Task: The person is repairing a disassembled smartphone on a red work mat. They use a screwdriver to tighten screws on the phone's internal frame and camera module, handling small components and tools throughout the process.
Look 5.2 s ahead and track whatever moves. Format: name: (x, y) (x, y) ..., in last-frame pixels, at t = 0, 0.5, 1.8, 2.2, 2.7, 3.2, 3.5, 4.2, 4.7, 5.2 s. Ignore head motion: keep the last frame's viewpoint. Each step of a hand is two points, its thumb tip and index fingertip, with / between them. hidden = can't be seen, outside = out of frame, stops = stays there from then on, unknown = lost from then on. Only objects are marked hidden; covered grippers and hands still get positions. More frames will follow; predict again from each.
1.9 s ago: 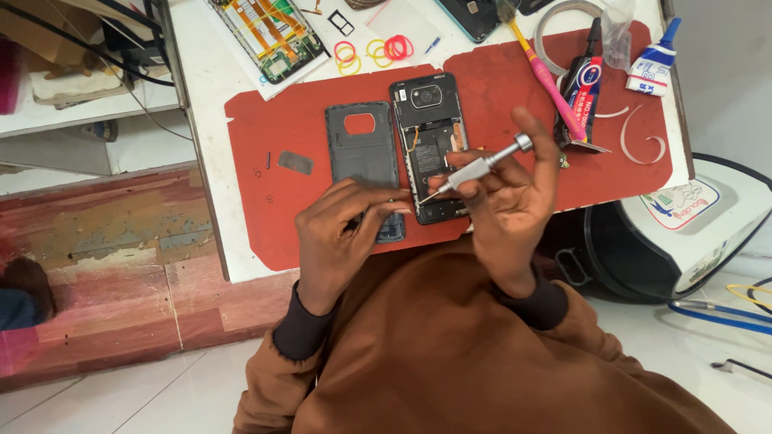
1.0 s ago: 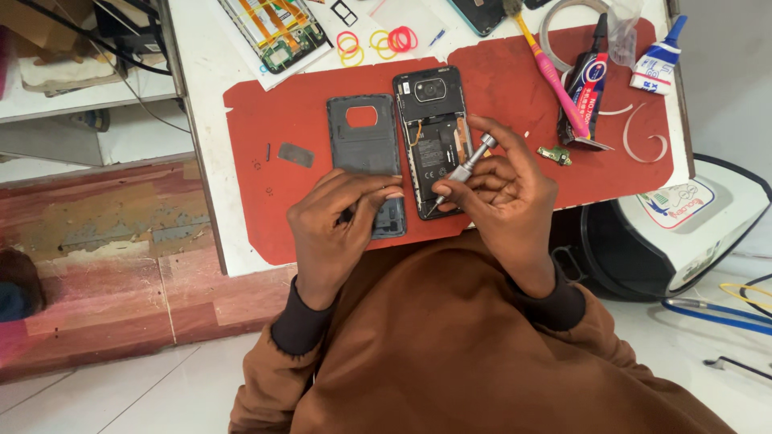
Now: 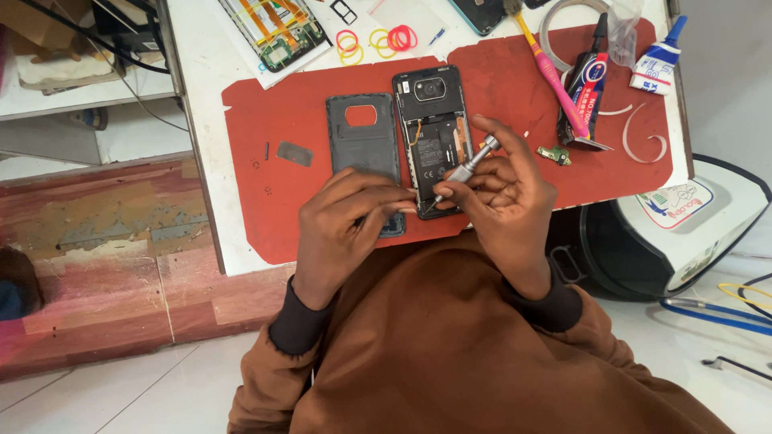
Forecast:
silver precision screwdriver: (461, 175) (460, 176) (455, 192) (444, 201) hidden hidden hidden hidden hidden (464, 174)
left hand: (397, 202)/(407, 197) (405, 223)/(413, 209) (414, 228)/(409, 216) (392, 207)/(404, 197) (391, 199)/(401, 189) (395, 199)/(402, 193) (392, 199)/(400, 192) (394, 204)/(401, 202) (386, 204)/(399, 200) (393, 203)/(398, 197)
right hand: (445, 181)/(480, 116) (442, 183)/(479, 118) (439, 202)/(467, 150) (457, 210)/(434, 206) (450, 211)/(436, 201) (435, 231)/(423, 224) (435, 234)/(416, 218) (443, 231)/(418, 218) (451, 227)/(420, 231) (456, 189)/(506, 117)

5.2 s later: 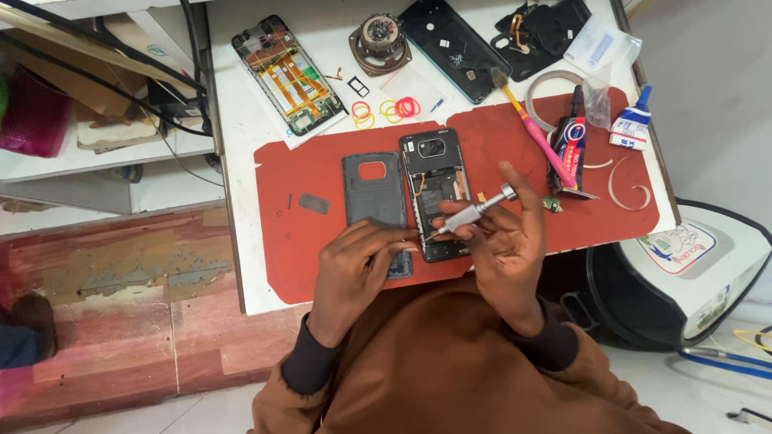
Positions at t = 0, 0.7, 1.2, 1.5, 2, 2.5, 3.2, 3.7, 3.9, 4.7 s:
silver precision screwdriver: (468, 216) (451, 219) (467, 216) (455, 220) (455, 220) (466, 216) (464, 227) (461, 229) (460, 229) hidden
left hand: (406, 242)/(410, 237) (403, 241)/(409, 232) (399, 239)/(410, 227) (400, 241)/(412, 226) (402, 240)/(412, 228) (396, 237)/(411, 223) (394, 230)/(401, 219) (399, 236)/(407, 227) (399, 236)/(407, 227) (391, 241)/(406, 232)
right hand: (461, 229)/(501, 168) (445, 229)/(492, 171) (458, 227)/(511, 174) (449, 231)/(498, 175) (448, 232)/(498, 174) (460, 226)/(510, 171) (464, 230)/(488, 187) (463, 232)/(484, 192) (462, 233)/(482, 194) (458, 245)/(427, 232)

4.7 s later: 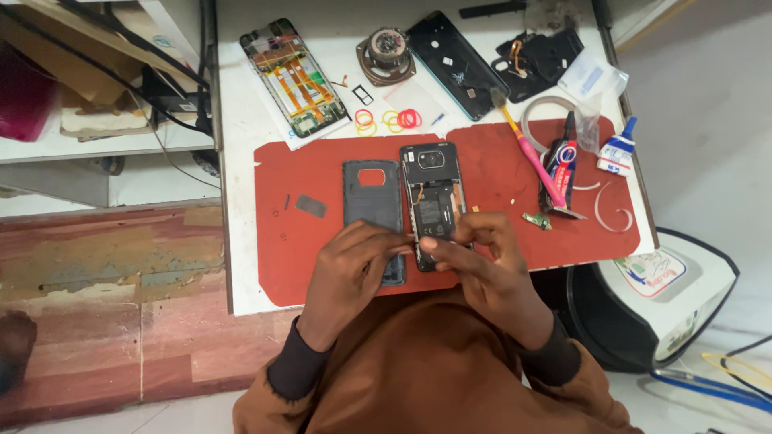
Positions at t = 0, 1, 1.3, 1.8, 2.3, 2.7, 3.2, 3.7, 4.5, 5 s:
silver precision screwdriver: hidden hidden hidden hidden hidden (436, 247) (440, 249) (432, 219) (429, 220) (432, 226)
left hand: (391, 248)/(406, 239) (394, 249)/(403, 243) (397, 250)/(404, 241) (392, 245)/(403, 236) (381, 236)/(390, 227) (370, 230)/(371, 220) (361, 227)/(362, 216) (386, 242)/(386, 236) stops
right hand: (455, 254)/(428, 239) (455, 260)/(422, 243) (456, 257)/(429, 242) (450, 257)/(429, 236) (435, 268)/(430, 249) (436, 262)/(424, 239) (442, 257)/(437, 226) (427, 231)/(473, 170) (424, 232)/(466, 175) (427, 239)/(477, 187)

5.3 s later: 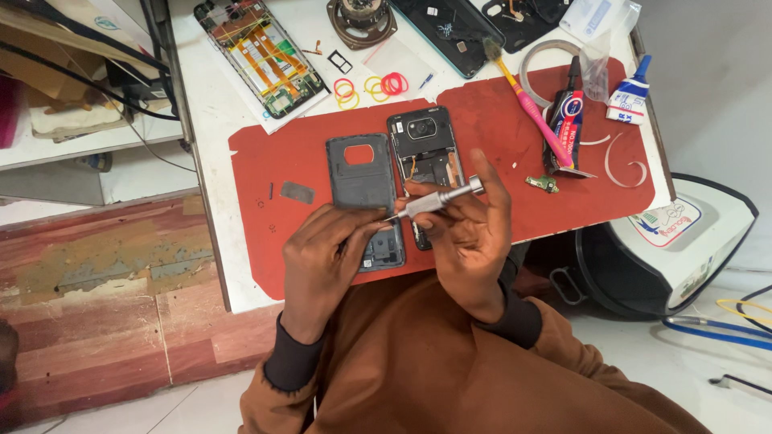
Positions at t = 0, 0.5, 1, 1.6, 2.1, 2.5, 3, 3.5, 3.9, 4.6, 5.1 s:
silver precision screwdriver: (428, 203) (527, 108) (514, 116) (506, 120) (505, 124) (508, 120) (511, 117) (509, 119) (503, 123) (480, 130) (487, 124)
left hand: (376, 223)/(376, 213) (394, 225)/(407, 220) (439, 163)/(448, 130) (427, 167)/(446, 146) (430, 168)/(443, 149) (430, 168)/(442, 150) (428, 167)/(443, 150) (427, 168)/(441, 151) (427, 169)/(440, 150) (425, 166)/(440, 146) (436, 168)/(434, 152)
right hand: (425, 216)/(478, 152) (514, 115)/(582, 60) (506, 125)/(553, 71) (500, 130)/(537, 79) (500, 133)/(536, 82) (508, 128)/(545, 77) (505, 124)/(550, 74) (508, 130)/(547, 75) (510, 136)/(532, 81) (509, 144)/(481, 98) (506, 139)/(487, 91)

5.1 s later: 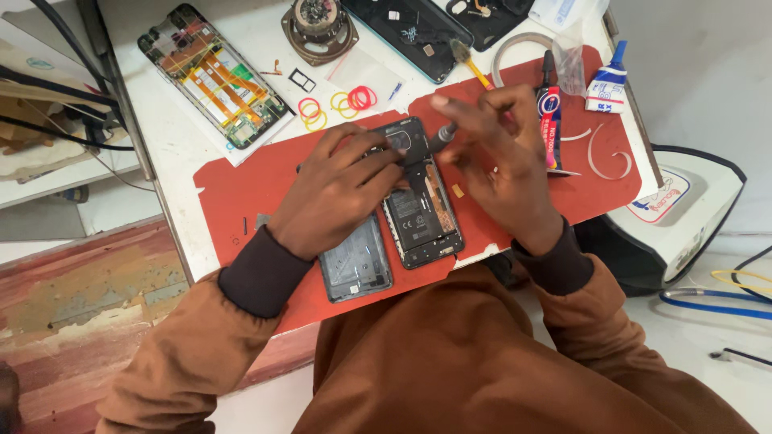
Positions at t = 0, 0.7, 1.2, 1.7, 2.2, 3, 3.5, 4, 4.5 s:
silver precision screwdriver: (443, 137) (439, 141) (435, 143) (459, 132) (439, 143) (434, 136) (415, 151) (410, 152) (404, 153)
left hand: (397, 186)/(393, 169) (394, 184)/(385, 173) (395, 184)/(380, 175) (393, 184)/(382, 175) (393, 185)/(381, 174) (389, 197)/(380, 161) (382, 195)/(379, 164) (379, 194)/(374, 168) (373, 180)/(372, 163)
right hand: (467, 149)/(436, 106) (469, 151)/(435, 105) (465, 152)/(429, 109) (443, 151)/(505, 78) (428, 160)/(482, 92) (432, 144)/(469, 85) (422, 153)/(427, 102) (430, 160)/(389, 117) (431, 166)/(393, 124)

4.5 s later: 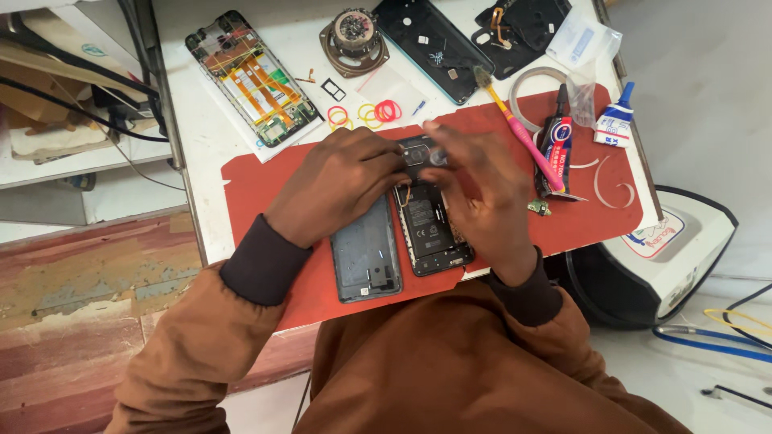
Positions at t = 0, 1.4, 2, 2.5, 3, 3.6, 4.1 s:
right hand: (456, 174)/(430, 129) (448, 172)/(429, 127) (435, 164)/(448, 113) (441, 163)/(449, 114) (446, 165)/(439, 117) (444, 163)/(443, 116) (446, 163)/(446, 117)

